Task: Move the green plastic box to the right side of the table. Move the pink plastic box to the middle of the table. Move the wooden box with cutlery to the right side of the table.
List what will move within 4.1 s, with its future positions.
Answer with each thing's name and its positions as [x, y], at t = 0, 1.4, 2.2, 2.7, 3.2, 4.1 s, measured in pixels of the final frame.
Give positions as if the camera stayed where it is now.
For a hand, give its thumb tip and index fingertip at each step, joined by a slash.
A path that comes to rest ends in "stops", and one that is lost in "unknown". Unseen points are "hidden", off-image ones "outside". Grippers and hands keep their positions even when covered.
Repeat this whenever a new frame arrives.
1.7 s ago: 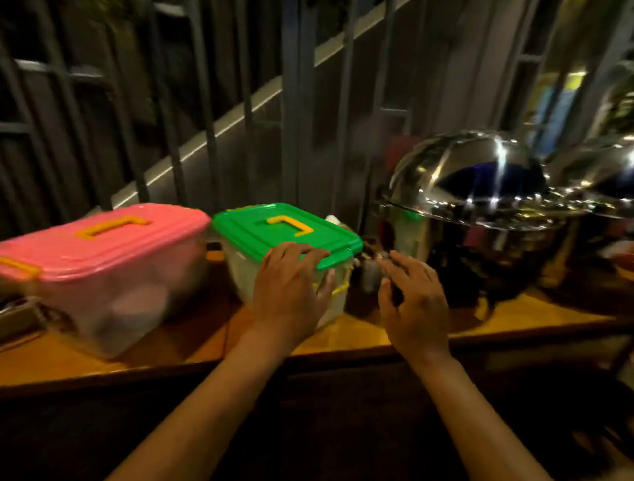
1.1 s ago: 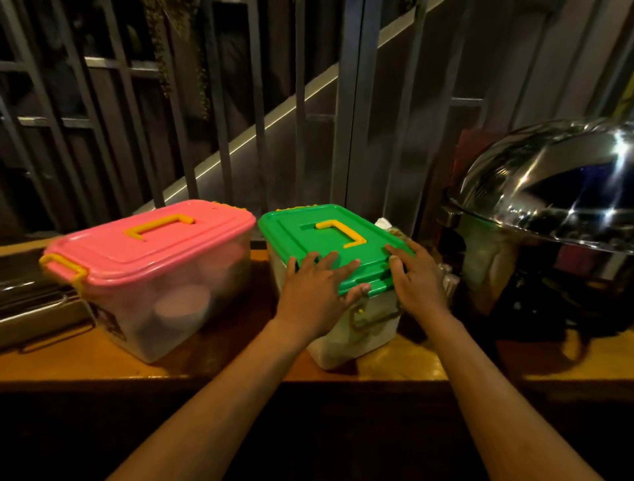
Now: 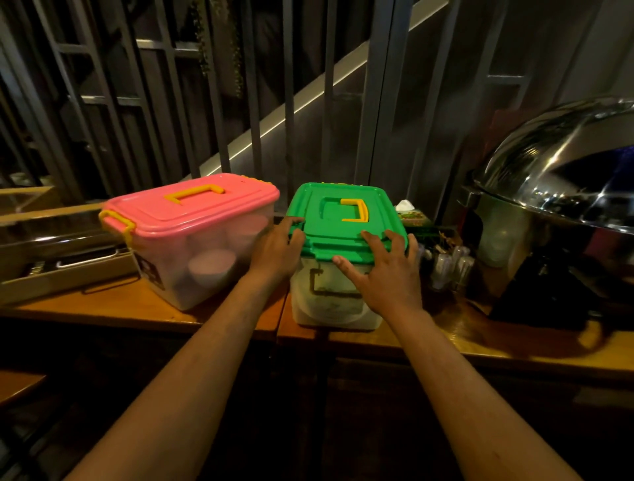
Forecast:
plastic box with pink lid: [193, 233] [211, 235] [239, 240] [238, 240] [250, 241] [250, 241]
wooden cutlery box with black chopsticks: [61, 254] [61, 254] [61, 254] [61, 254] [61, 254] [122, 257]
left hand: [300, 230]/[301, 224] [158, 214]/[152, 210] [182, 217]/[169, 203] [122, 235]/[123, 211] outside [1, 231]/[12, 238]
right hand: [340, 257]/[368, 232] [178, 243]/[195, 226] [206, 247]/[238, 233] [157, 231]/[184, 209] outside/[20, 216] [22, 265]/[46, 239]

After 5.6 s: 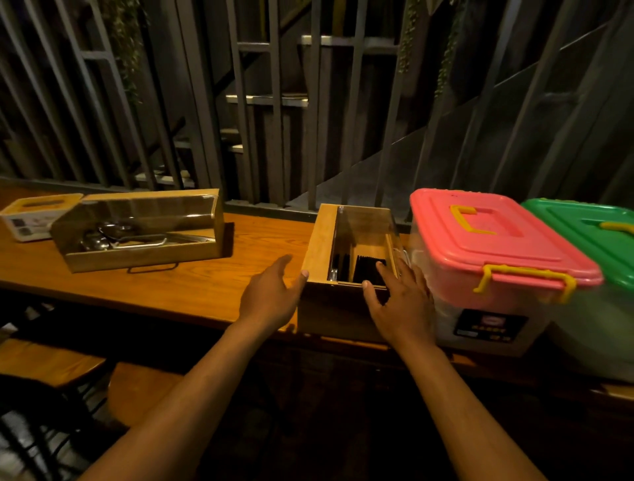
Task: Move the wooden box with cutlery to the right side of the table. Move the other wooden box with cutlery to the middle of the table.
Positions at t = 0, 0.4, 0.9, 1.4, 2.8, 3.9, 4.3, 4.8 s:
wooden cutlery box with black chopsticks: [352, 270] [390, 266] stops
wooden cutlery box with metal spoons: [141, 230] [141, 230] [141, 230] [159, 228] [168, 239] [268, 257] [281, 257] [294, 257]
left hand: [300, 267]/[282, 248] [161, 267]/[154, 237] [53, 251]/[45, 226] [39, 216]/[32, 199] [75, 221]/[84, 218] [197, 242]/[195, 235] [208, 243]/[206, 237] [111, 235]/[110, 216]
right hand: [364, 280]/[376, 260] [224, 261]/[243, 237] [110, 242]/[128, 223] [80, 232]/[91, 212] [91, 245]/[115, 224] [226, 269]/[250, 246] [238, 269]/[263, 249] [132, 239]/[148, 216]

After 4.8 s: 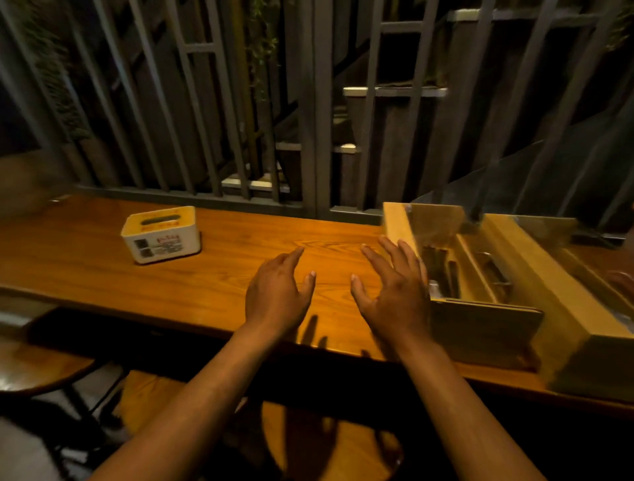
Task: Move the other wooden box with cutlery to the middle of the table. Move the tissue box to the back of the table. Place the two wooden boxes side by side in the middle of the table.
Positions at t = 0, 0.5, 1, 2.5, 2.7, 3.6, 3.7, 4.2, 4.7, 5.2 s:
wooden cutlery box with metal spoons: [456, 283] [456, 283] [456, 283] [456, 283] [456, 283] [456, 283] [456, 283] [456, 283] [433, 273] [418, 252]
white and yellow tissue box: [161, 234] [161, 234] [166, 233] [335, 254] [339, 235] [347, 207] stops
left hand: [307, 269]/[294, 242] [158, 247]/[147, 221] [164, 245]/[158, 224] [313, 266]/[325, 246] [321, 257]/[331, 229] [333, 226]/[338, 201] [334, 226]/[338, 200] [366, 238]/[372, 219] [441, 300]/[424, 262] [413, 275]/[400, 241]
right hand: [348, 276]/[357, 245] [193, 265]/[200, 239] [199, 269]/[207, 247] [347, 265]/[346, 258] [351, 246]/[355, 242] [356, 229]/[357, 202] [356, 231]/[357, 202] [379, 231]/[382, 212] [461, 320]/[471, 266] [434, 284]/[444, 242]

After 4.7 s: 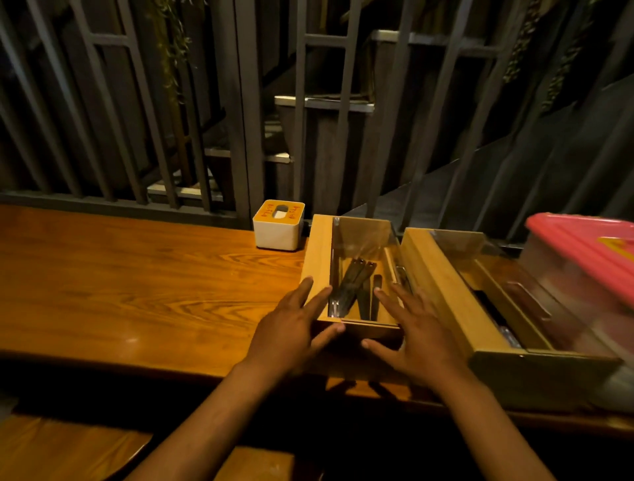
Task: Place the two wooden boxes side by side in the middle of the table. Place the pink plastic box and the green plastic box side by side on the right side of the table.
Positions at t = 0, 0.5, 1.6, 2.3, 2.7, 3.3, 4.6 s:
plastic box with pink lid: [589, 283] [589, 283] [589, 283] [589, 283] [589, 283] [589, 283] [563, 291]
wooden cutlery box with black chopsticks: [495, 307] [495, 307] [495, 307] [458, 304] [437, 286] [424, 262] [437, 263]
wooden cutlery box with metal spoons: [355, 288] [342, 266] [338, 248] [335, 252] stops
left hand: [343, 323]/[332, 281] [325, 294]/[315, 257] [327, 266]/[321, 237] [509, 348]/[486, 305] [479, 331]/[455, 289] [439, 280]/[424, 251] outside
right hand: [361, 343]/[375, 285] [345, 303]/[357, 259] [345, 267]/[359, 231] [523, 321]/[523, 296] [492, 322]/[488, 284] [451, 293]/[454, 251] outside

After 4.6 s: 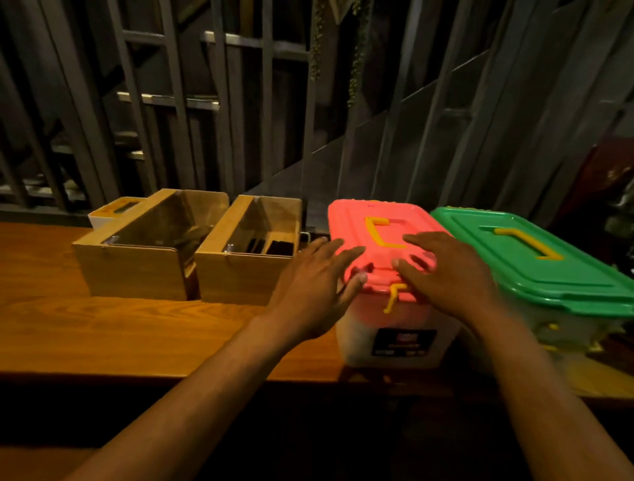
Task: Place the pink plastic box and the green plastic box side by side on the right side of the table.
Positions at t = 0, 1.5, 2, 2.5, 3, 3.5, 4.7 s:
plastic box with green lid: [530, 283] [530, 283] [530, 283] [530, 283] [510, 281] [477, 269] [443, 236]
plastic box with pink lid: [391, 273] [351, 235] [352, 231] stops
left hand: [364, 274]/[361, 243] [347, 236]/[335, 213] [347, 231]/[333, 209] [444, 261]/[434, 234] [586, 309]/[543, 274] [531, 288]/[493, 254] [468, 238]/[440, 215]
right hand: [392, 261]/[403, 238] [364, 243]/[369, 209] [366, 244]/[372, 205] [467, 248]/[469, 217] [606, 300]/[577, 266] [556, 294]/[530, 250] [485, 244]/[478, 216]

